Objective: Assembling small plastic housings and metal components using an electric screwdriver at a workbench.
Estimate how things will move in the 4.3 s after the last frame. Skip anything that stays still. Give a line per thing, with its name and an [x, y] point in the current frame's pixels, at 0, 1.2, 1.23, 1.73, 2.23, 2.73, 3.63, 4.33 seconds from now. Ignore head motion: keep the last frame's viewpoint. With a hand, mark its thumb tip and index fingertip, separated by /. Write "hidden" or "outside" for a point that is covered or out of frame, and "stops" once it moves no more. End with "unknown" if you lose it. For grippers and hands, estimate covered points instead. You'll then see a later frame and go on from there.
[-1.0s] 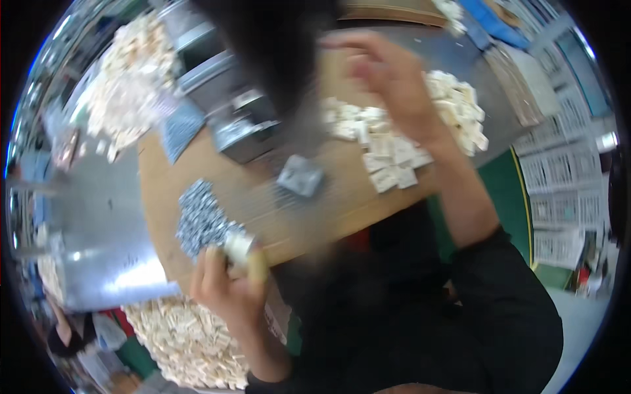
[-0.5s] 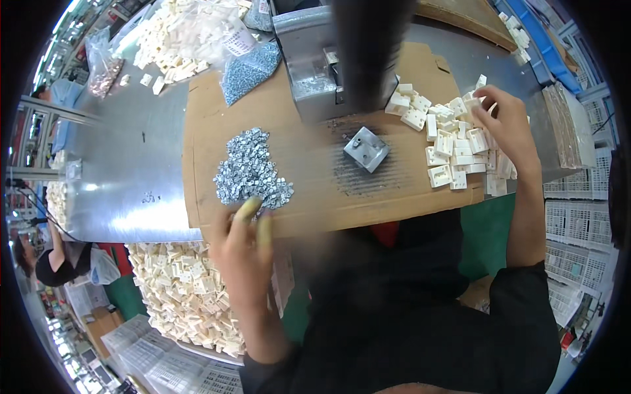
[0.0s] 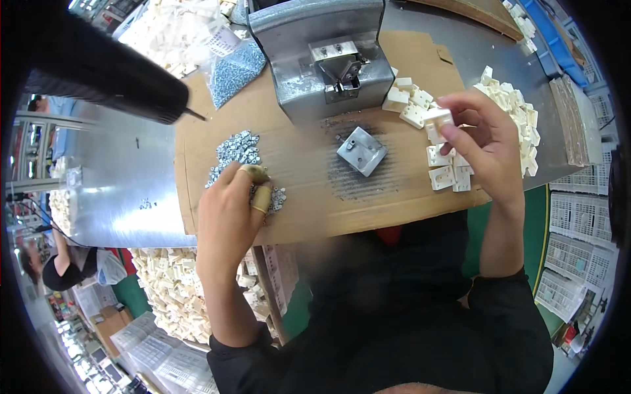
black electric screwdriver: [104, 69] [104, 69] [104, 69] [104, 69] outside outside [445, 29] [464, 35]
white plastic housing: [439, 125] [364, 136] [363, 138] [362, 156] [358, 153] stops
left hand: [266, 187]/[262, 176] [345, 151]/[336, 141] [345, 151]/[336, 141] [364, 183]/[338, 141] [368, 170]/[348, 133] [364, 165]/[344, 136] [365, 165]/[340, 138] [369, 165]/[338, 138]
right hand: [444, 129]/[438, 102] [369, 148]/[364, 131] [369, 151]/[363, 132] [275, 96]/outside unknown

